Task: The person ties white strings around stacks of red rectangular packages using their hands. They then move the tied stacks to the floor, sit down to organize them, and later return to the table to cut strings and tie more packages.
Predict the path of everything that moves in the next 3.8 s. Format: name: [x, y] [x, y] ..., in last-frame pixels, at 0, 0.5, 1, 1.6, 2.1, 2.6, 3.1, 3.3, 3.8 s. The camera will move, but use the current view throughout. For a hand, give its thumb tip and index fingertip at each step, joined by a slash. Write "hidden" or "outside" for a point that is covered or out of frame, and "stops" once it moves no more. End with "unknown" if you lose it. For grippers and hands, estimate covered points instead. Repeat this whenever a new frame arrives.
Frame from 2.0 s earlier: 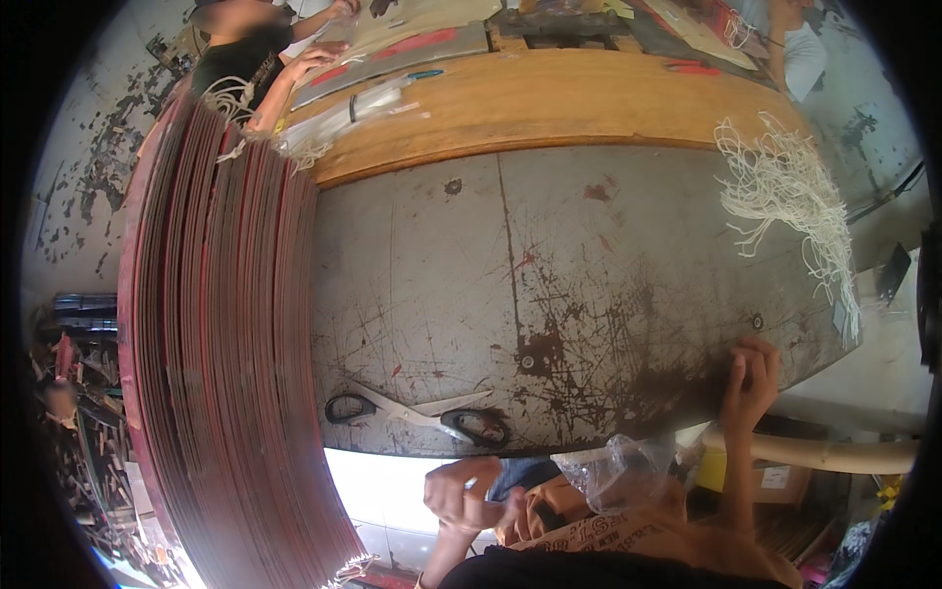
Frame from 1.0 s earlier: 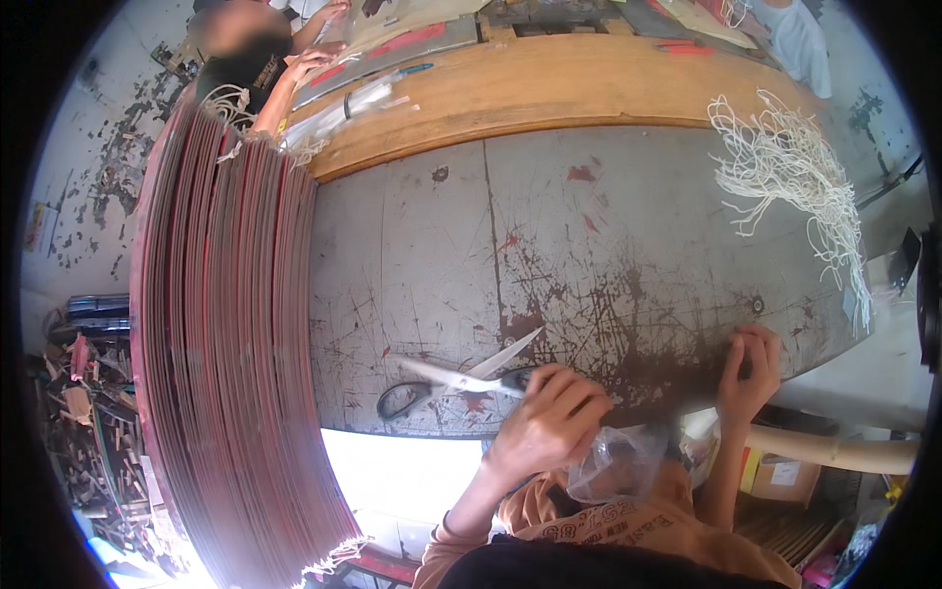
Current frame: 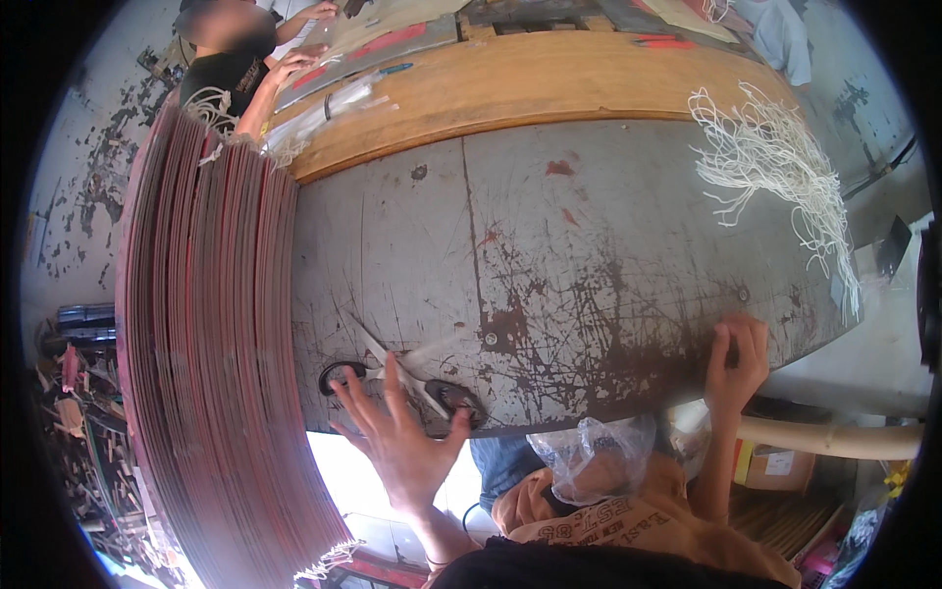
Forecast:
black-handled scissors: [405, 380] [362, 367] [344, 355] [344, 352] [343, 352] [341, 344] stops
left hand: [453, 414]/[384, 363] [364, 399]/[332, 378] [346, 381]/[328, 376] [351, 386]/[337, 391] [350, 387]/[337, 390] [449, 429]/[421, 416] [608, 488]/[633, 457] [600, 462]/[629, 444] [602, 460]/[607, 453]
right hand: [727, 329]/[727, 330] [725, 328]/[726, 327] [726, 329]/[725, 328] [727, 326]/[725, 326] [727, 328]/[725, 328] [731, 327]/[729, 327] [732, 330]/[730, 329] [730, 330]/[729, 329] [651, 462]/[670, 433]

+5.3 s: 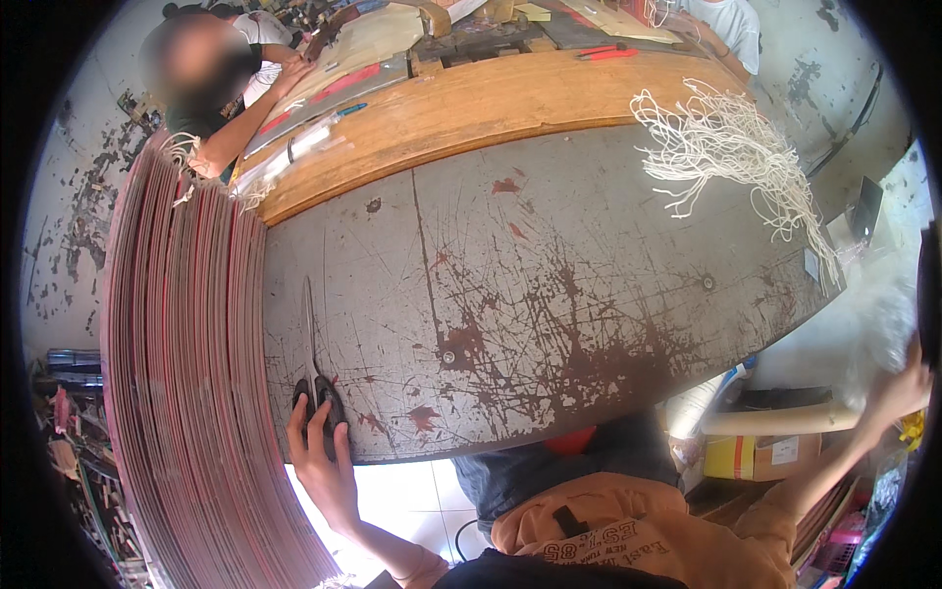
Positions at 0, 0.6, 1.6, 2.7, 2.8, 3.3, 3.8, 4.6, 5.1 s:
clear plastic bag of white strings: hidden [814, 287] [802, 267] stops
left hand: [335, 427]/[322, 410] [322, 413]/[318, 399] [414, 405]/[327, 358] [346, 392]/[315, 374] [345, 393]/[314, 373] [349, 391]/[318, 372] [359, 379]/[326, 361] [447, 497]/[426, 477] [430, 582]/[432, 579]

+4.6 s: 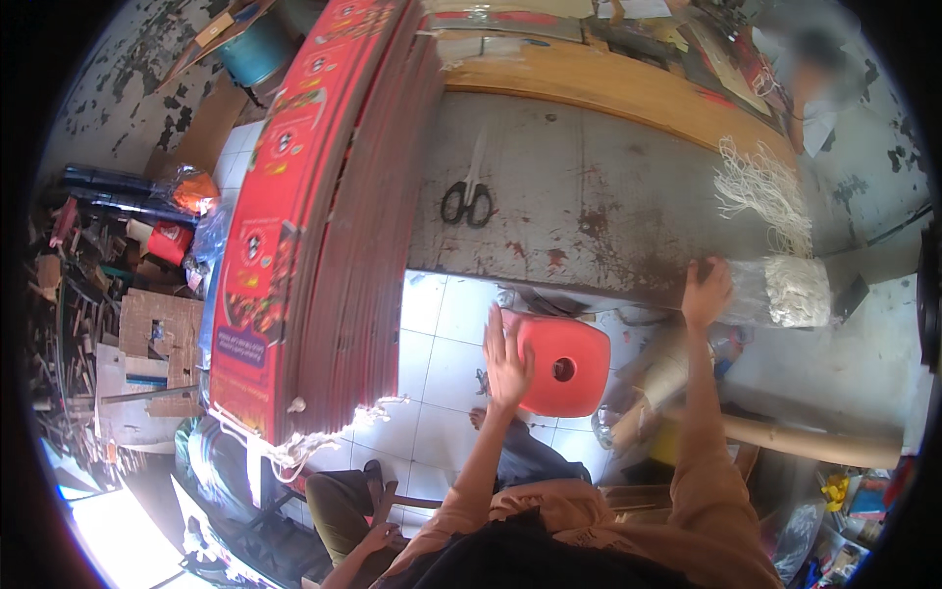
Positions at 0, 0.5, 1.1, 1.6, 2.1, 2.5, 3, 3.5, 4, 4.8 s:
left hand: [520, 341]/[515, 317] [410, 455]/[410, 455] [388, 411]/[393, 410] [283, 422]/[289, 422] [261, 393]/[267, 392] [268, 436]/[274, 436] [270, 445]/[280, 441] [270, 444]/[271, 440] stops
right hand: [695, 265]/[712, 261] [713, 265]/[727, 257] [597, 398]/[609, 395] [438, 420]/[447, 422] [306, 337]/[316, 337] [253, 372]/[258, 368] [258, 355]/[260, 352] [252, 406]/[254, 398] [259, 425]/[264, 414] [250, 413]/[261, 420]

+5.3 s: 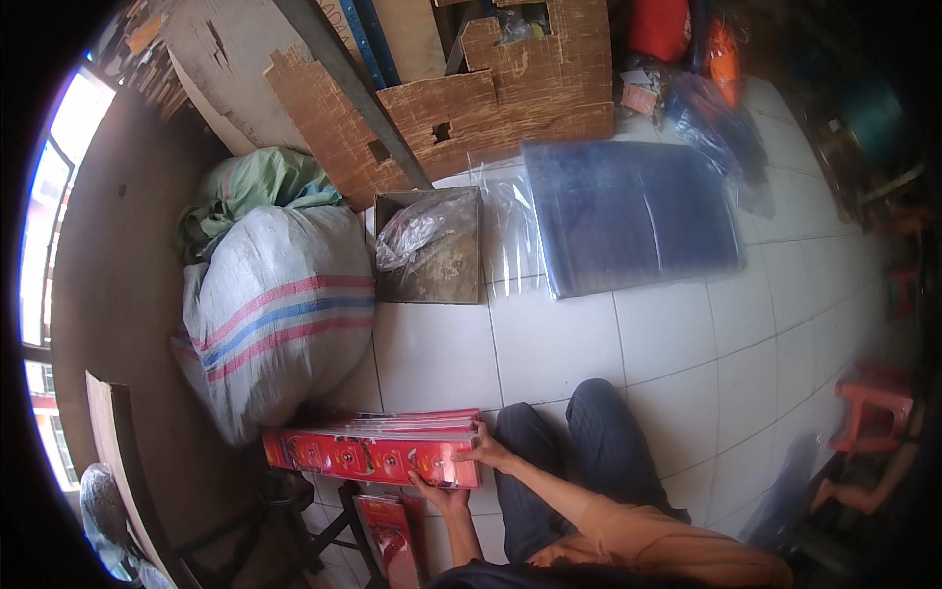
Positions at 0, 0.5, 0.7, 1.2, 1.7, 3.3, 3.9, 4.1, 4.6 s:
thick stack of red packages: [374, 452] [404, 465] [448, 470] [570, 502] [660, 548] hidden hidden hidden hidden
left hand: [406, 473]/[424, 451] [400, 499]/[413, 468] [369, 487]/[383, 459] [454, 512]/[463, 481] [518, 579]/[523, 521] unknown
right hand: [452, 455]/[469, 422] [499, 466]/[513, 427] [558, 467]/[564, 418] [727, 474]/[714, 441] [779, 522]/[772, 496] unknown

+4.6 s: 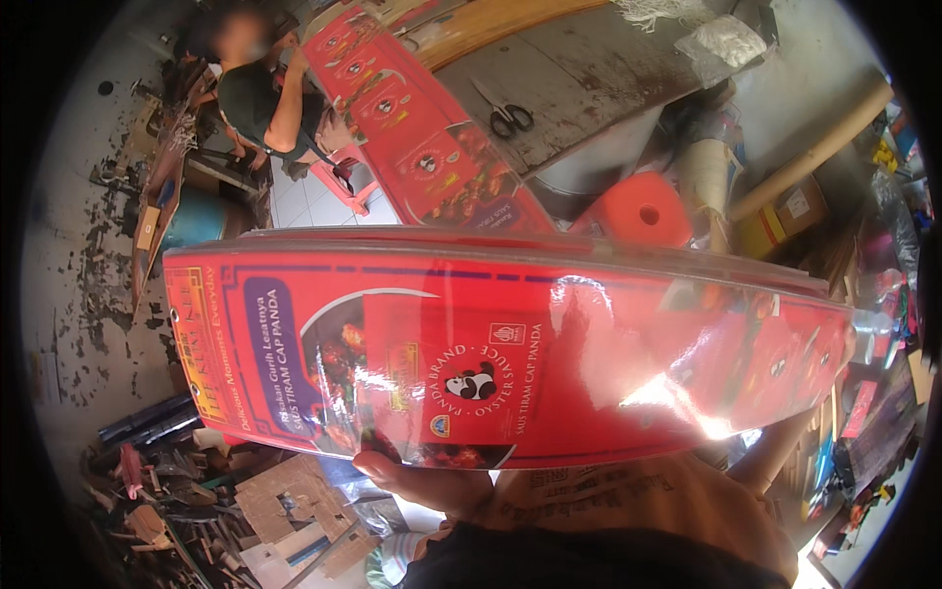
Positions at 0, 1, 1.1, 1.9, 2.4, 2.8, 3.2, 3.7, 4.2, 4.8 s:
thick stack of red packages: [508, 358] [627, 264] [630, 259] [707, 100] [648, 62] [597, 2] outside outside stops
left hand: [350, 447]/[356, 400] [553, 280]/[511, 280] [555, 273]/[514, 276] [651, 111]/[608, 122] [575, 78]/[557, 83] [536, 26]/[526, 43] [493, 11]/[488, 29] [504, 10]/[515, 39] [574, 101]/[567, 99] [614, 128]/[610, 120]
right hand: [833, 343]/[817, 319] [847, 265]/[846, 252] [849, 263]/[850, 250] [833, 101]/[816, 97] [780, 50]/[764, 55] outside outside outside [659, 112]/[633, 89] [658, 120]/[628, 82]

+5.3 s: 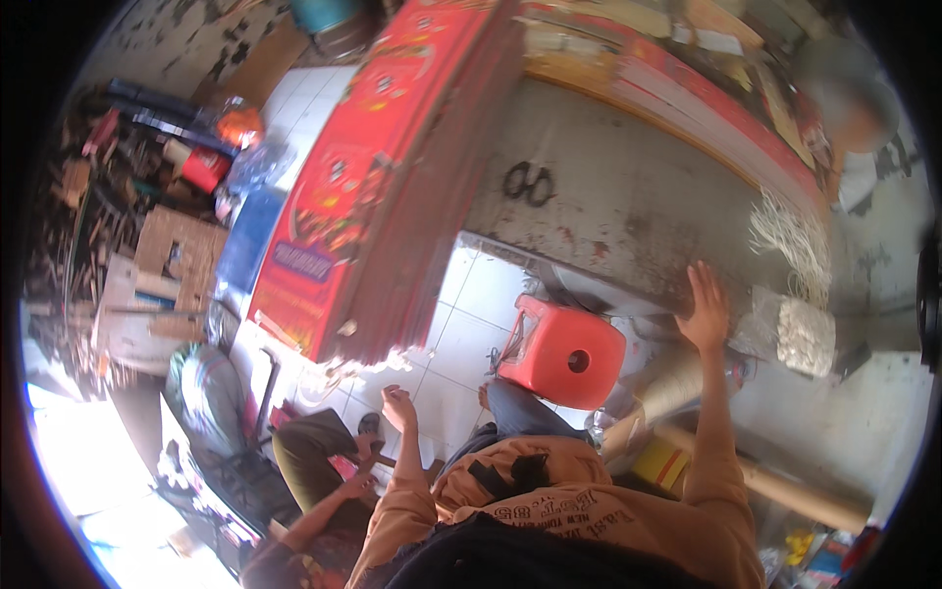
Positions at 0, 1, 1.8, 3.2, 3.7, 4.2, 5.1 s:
thin stack of red packages: hidden [255, 393] [255, 393] [258, 388] [259, 391] [256, 390] [281, 322]
small stack of red packages: hidden [290, 427] [290, 427] [290, 427] [290, 427] [290, 427] [311, 443]
left hand: [398, 391]/[399, 388] [352, 364]/[357, 366] [268, 365]/[274, 367] [242, 338]/[244, 335] [235, 329]/[237, 325] [232, 331]/[233, 328] [299, 438]/[301, 446]
right hand: [679, 313]/[692, 266] [581, 339]/[601, 326] [334, 298]/[344, 299] [268, 358]/[277, 350] [270, 361]/[278, 357] [265, 362]/[271, 359] [313, 268]/[317, 263]

